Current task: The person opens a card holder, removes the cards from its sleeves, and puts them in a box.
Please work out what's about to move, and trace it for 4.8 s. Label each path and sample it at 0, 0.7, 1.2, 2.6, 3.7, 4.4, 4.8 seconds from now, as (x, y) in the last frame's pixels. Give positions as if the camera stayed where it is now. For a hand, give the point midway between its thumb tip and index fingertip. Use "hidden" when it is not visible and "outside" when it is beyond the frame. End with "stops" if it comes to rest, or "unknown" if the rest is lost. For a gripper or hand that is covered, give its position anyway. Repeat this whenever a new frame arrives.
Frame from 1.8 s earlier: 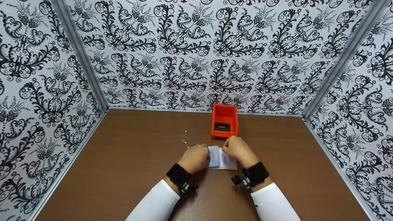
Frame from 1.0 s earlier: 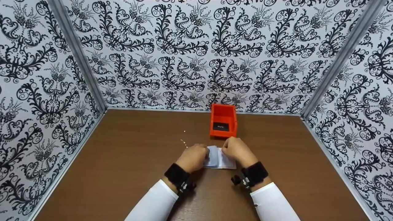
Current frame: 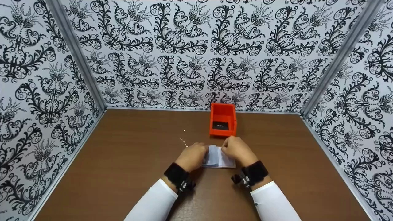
right hand: (225, 153) (223, 152) (215, 159) (229, 152) (231, 157) (220, 154) (220, 154)

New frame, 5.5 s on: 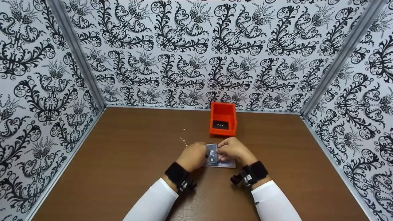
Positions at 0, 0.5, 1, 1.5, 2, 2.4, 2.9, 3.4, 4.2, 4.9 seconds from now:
black VIP card: (212, 153) (213, 153) (214, 153) (223, 150) (224, 142) (222, 131) (219, 124) (217, 125) stops
right hand: (217, 152) (216, 152) (216, 153) (226, 150) (226, 141) (226, 133) (225, 127) (222, 127) (222, 131) (219, 132)

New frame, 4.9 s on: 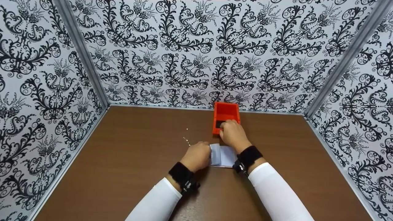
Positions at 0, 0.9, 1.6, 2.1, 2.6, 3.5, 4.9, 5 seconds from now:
right hand: (222, 132) (229, 149) (229, 156) (229, 157) (229, 157) (226, 154) (220, 157) (222, 155)

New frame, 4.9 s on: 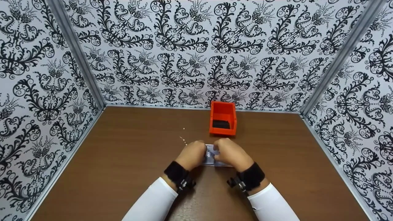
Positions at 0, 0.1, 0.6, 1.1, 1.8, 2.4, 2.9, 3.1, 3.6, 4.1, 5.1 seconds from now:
black VIP card: (209, 155) (209, 155) (209, 155) (209, 155) (209, 155) (211, 153) (213, 153) (213, 153) (214, 152) (214, 152) (221, 149)
right hand: (217, 156) (218, 154) (227, 148) (228, 152) (221, 150) (219, 151) (218, 151) (218, 150) (219, 150) (216, 150) (225, 150)

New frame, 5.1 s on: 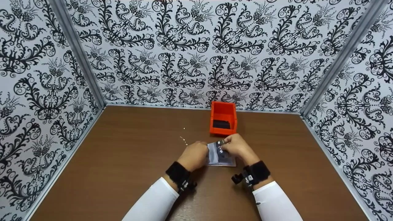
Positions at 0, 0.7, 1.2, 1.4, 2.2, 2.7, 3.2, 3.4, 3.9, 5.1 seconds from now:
black VIP card: (222, 149) (223, 135) (220, 124) (219, 124) (217, 124) (216, 124) (217, 122) (217, 122) (222, 123) (222, 123)
right hand: (226, 150) (228, 134) (225, 126) (225, 125) (222, 128) (220, 132) (218, 130) (219, 130) (225, 144) (223, 153)

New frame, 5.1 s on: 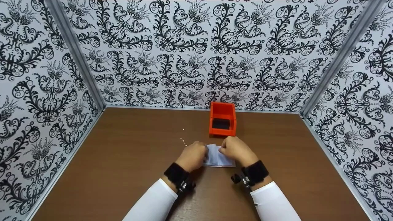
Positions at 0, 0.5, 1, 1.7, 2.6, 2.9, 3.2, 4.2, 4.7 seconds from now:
right hand: (223, 154) (223, 154) (222, 153) (216, 158) (227, 151) (230, 153) (231, 156) (218, 152) (220, 155)

